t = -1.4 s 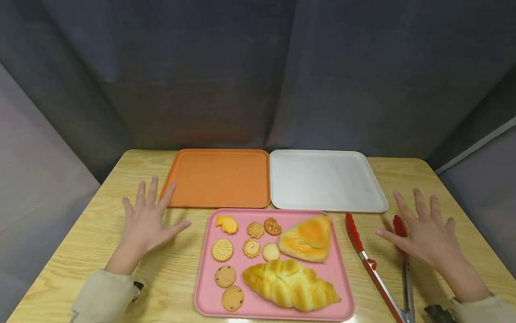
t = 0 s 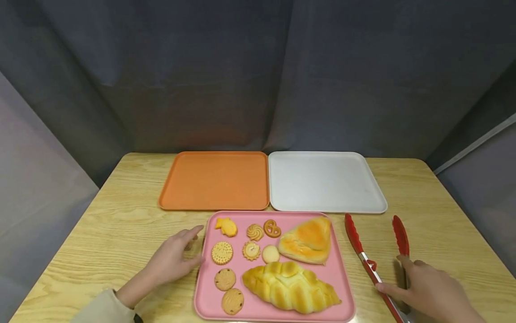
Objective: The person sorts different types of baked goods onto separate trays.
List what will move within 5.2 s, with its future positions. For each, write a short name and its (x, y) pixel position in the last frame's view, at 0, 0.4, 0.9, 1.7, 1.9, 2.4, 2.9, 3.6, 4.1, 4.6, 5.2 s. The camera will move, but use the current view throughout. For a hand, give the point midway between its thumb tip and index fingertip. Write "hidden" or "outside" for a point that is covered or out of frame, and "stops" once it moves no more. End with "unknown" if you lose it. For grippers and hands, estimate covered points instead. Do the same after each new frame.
red and steel tongs: (379, 276) (379, 276) (392, 273) (404, 270) (406, 270) (417, 266) (413, 264) (393, 262) (384, 261) (374, 260) (371, 258)
left hand: (213, 239) (213, 247) stops
right hand: (391, 269) (388, 276) (400, 276) (425, 276) (424, 274) (432, 273) (426, 263) (398, 258) (387, 254) (378, 250) (375, 246)

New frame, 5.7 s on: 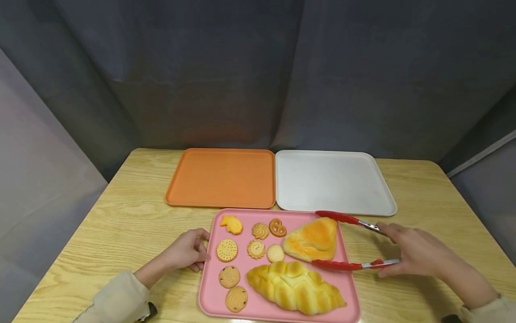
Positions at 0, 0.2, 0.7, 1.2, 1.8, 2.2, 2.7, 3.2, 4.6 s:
red and steel tongs: (377, 259) (374, 260) (373, 256) (375, 254) (378, 249) (377, 238) (375, 230) (370, 216) (350, 188)
triangular pastry: (313, 240) (312, 241) (312, 235) (314, 229) (316, 222) (317, 213) (316, 204) (315, 191) (310, 164)
right hand: (380, 247) (380, 248) (379, 247) (381, 246) (384, 242) (385, 234) (384, 226) (382, 211) (364, 188)

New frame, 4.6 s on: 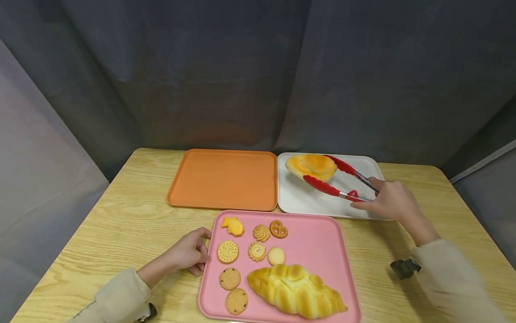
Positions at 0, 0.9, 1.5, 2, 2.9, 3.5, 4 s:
red and steel tongs: (352, 191) (339, 183) (336, 184) (340, 186) (348, 193) (354, 205) (359, 217)
right hand: (367, 192) (353, 188) (350, 192) (351, 185) (359, 189) (364, 199) (367, 212)

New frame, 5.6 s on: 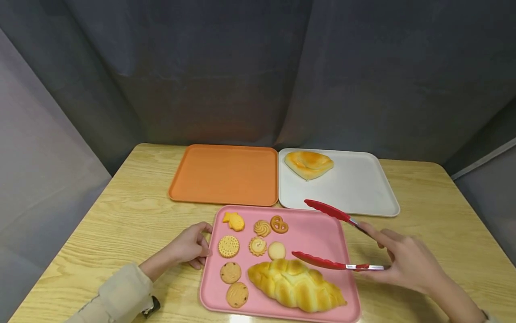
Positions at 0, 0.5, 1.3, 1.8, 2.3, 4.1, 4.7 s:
red and steel tongs: (360, 261) (364, 278) (369, 299) (371, 306) (364, 304) (372, 281) (375, 263)
long braided bread: (296, 285) (296, 285) (296, 285) (296, 285) (296, 285) (306, 254) (317, 230)
right hand: (362, 247) (365, 261) (367, 281) (368, 287) (360, 287) (372, 267) (378, 254)

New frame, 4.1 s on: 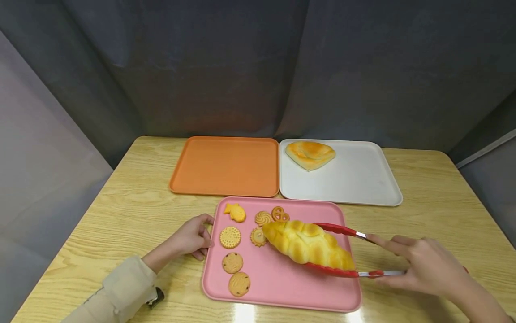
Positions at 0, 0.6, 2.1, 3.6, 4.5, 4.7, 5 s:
red and steel tongs: (373, 271) (376, 253) (400, 221) (396, 194) (395, 194) (396, 198) (395, 205)
long braided bread: (307, 245) (318, 221) (353, 182) (363, 163) (362, 170) stops
right hand: (373, 258) (379, 244) (406, 217) (406, 194) (408, 192) (410, 199) (410, 207)

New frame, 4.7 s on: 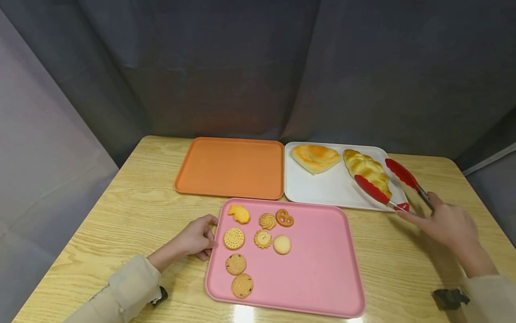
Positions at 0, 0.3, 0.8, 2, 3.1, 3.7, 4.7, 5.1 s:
red and steel tongs: (401, 204) (401, 210) (393, 219) (360, 235) (337, 237) (330, 234) (326, 222) (321, 209)
pretzel-shaped cookie: (285, 218) (285, 218) (285, 218) (285, 218) (285, 218) (285, 218) (279, 207) (275, 194)
right hand: (416, 205) (416, 212) (406, 218) (369, 228) (344, 232) (339, 234) (335, 221) (330, 209)

